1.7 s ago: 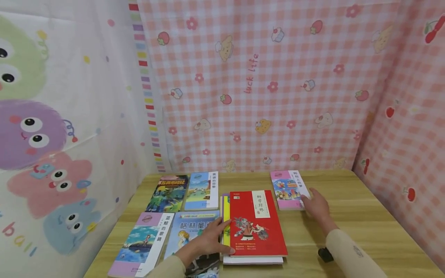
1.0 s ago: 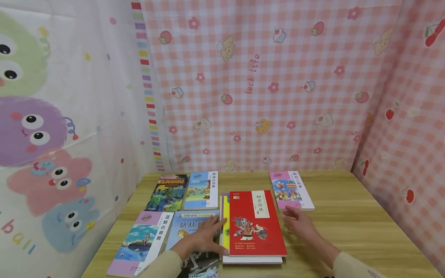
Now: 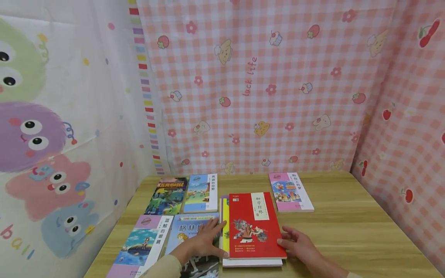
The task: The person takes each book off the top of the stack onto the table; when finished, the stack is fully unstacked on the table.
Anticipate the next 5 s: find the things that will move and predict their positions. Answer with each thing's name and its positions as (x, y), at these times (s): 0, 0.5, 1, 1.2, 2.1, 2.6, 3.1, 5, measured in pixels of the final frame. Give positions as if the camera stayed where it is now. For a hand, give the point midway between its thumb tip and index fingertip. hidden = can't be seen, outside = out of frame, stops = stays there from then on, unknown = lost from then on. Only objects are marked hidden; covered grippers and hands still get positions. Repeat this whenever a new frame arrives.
red book: (255, 224) (255, 224) (255, 224) (255, 224) (262, 225) (265, 216) (280, 200) hidden
right hand: (275, 228) (273, 232) (273, 233) (274, 232) (283, 228) (286, 219) (299, 207) unknown

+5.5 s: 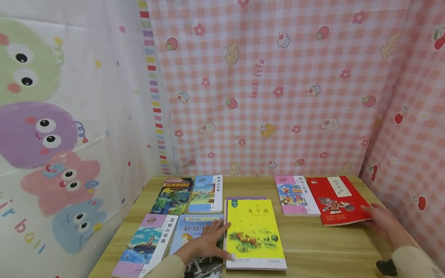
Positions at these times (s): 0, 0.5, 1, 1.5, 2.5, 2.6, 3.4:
yellow book: (254, 232) (254, 232) (254, 232) (254, 232) (256, 232) (256, 231) (265, 234)

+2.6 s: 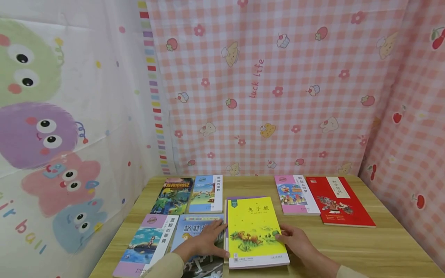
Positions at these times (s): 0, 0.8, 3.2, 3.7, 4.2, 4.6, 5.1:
yellow book: (257, 230) (265, 233) hidden (320, 245) stops
right hand: (274, 227) (283, 230) unknown

